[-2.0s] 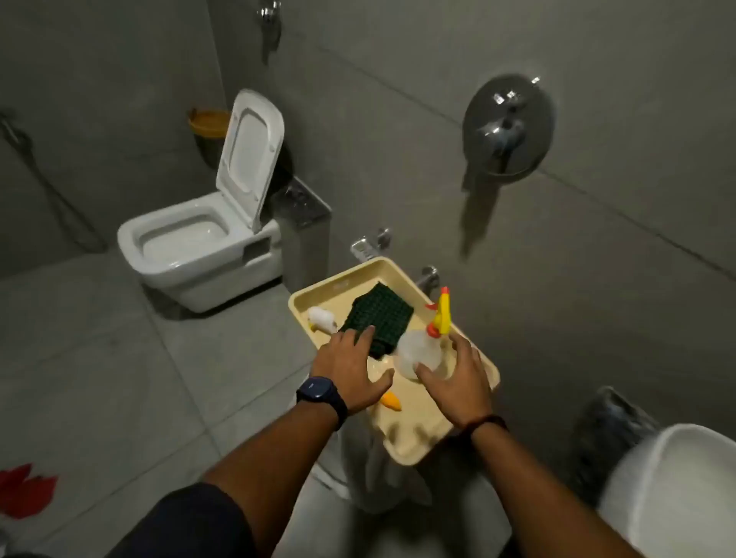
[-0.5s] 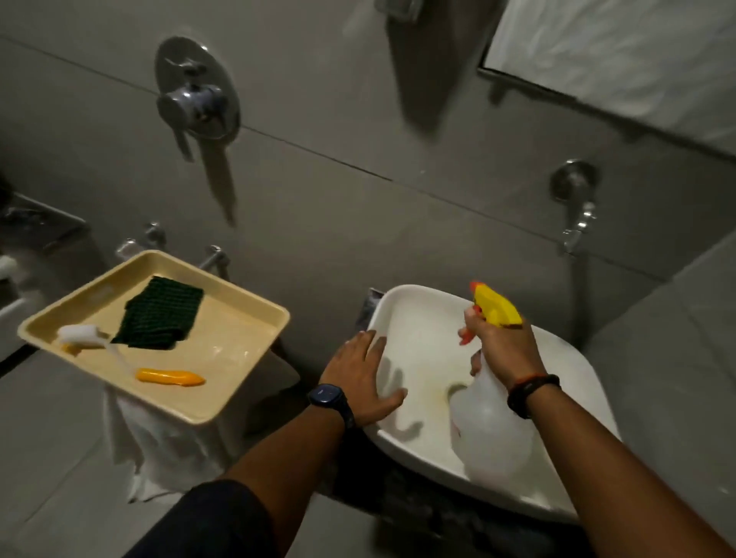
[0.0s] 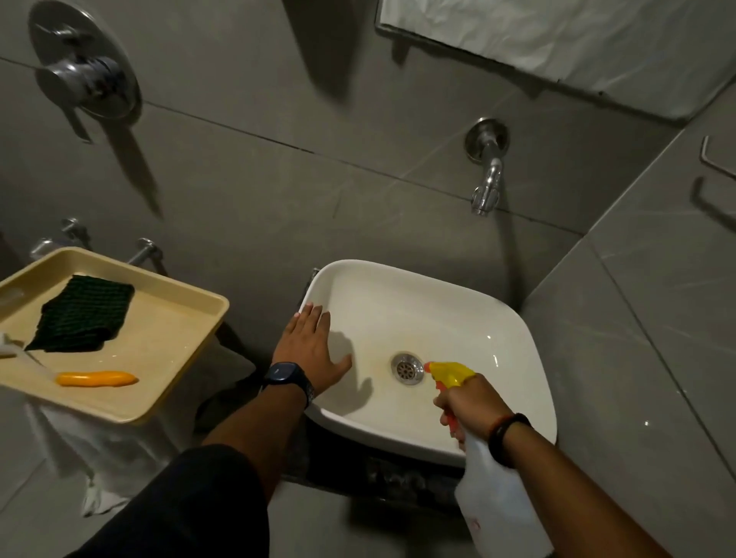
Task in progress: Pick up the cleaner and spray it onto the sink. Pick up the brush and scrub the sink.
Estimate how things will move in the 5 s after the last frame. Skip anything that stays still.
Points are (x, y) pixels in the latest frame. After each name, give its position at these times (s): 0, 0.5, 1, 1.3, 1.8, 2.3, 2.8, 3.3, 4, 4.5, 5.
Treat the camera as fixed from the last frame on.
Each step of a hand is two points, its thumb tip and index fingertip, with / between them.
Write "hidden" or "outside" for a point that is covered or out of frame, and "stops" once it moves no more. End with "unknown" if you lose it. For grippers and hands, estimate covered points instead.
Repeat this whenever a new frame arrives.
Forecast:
spray bottle with yellow trigger head: (489, 474) (518, 473) (485, 456) (500, 465) (287, 307) (155, 305) stops
white brush with orange handle: (52, 374) (52, 374) (52, 374) (52, 374) (52, 374) (52, 374) (52, 374) (101, 382) (380, 340) (415, 387) (423, 353)
left hand: (351, 351)/(325, 304) (351, 351)/(326, 305) (351, 350)/(326, 304) (349, 351)/(325, 306) (210, 321)/(181, 295) (33, 341)/outside (35, 344)/(5, 329) (22, 349)/outside (309, 339)/(277, 292) (353, 349)/(324, 306) (345, 342)/(318, 302)
right hand: (441, 397)/(423, 373) (474, 392)/(457, 376) (453, 373)/(441, 357) (474, 388)/(462, 380) (264, 241)/(249, 210) (129, 263)/(143, 237) (96, 312)/(126, 301) (79, 370)/(84, 363) (388, 346)/(402, 383) (427, 380)/(445, 396) (429, 349)/(447, 366)

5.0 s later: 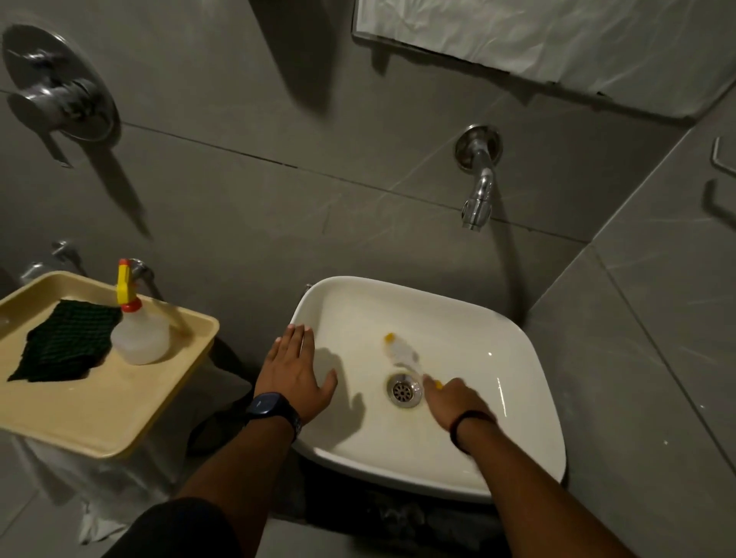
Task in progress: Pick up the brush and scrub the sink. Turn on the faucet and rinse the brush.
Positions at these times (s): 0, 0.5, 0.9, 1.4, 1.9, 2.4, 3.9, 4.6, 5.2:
white brush with orange handle: (421, 372) (472, 412) (421, 429) (383, 398) (440, 441) (401, 373) (390, 417) (482, 381) (526, 320)
left hand: (333, 366)/(305, 324) (338, 371)/(309, 326) (338, 372)/(311, 327) (338, 368)/(312, 325) (337, 371)/(310, 326) (336, 368)/(309, 325) (337, 371)/(311, 326) (400, 301)/(383, 291) (464, 201)/(480, 210)
right hand: (424, 372)/(445, 389) (477, 403)/(482, 440) (434, 420)/(455, 462) (396, 389)/(408, 428) (450, 431)/(467, 469) (407, 370)/(426, 391) (402, 413)/(416, 447) (479, 365)/(503, 423) (532, 324)/(543, 372)

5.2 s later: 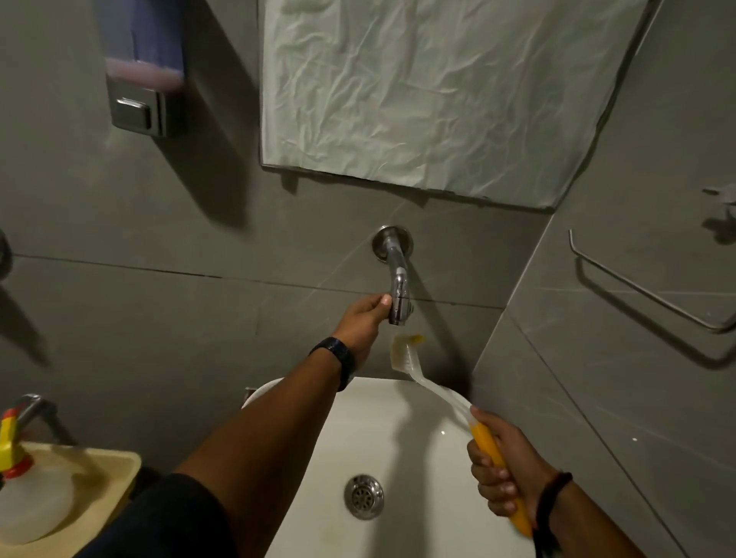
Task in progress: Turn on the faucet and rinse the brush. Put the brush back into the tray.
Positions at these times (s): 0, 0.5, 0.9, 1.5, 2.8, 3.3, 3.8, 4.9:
white brush with orange handle: (462, 412) (458, 431) (447, 416) (444, 422) (448, 408) (455, 421) (463, 412) (353, 448)
left hand: (386, 298)/(403, 303) (409, 295)/(404, 298) (420, 299)/(409, 298) (418, 298)/(407, 302) (421, 303)/(394, 263) (417, 299)/(400, 252) (415, 302)/(392, 255) (172, 479)/(149, 413)
right hand: (470, 409)/(489, 462) (463, 424)/(482, 481) (459, 420)/(502, 475) (455, 423)/(492, 474) (459, 410)/(480, 474) (473, 424)/(502, 469) (476, 420)/(502, 466) (346, 487)/(328, 543)

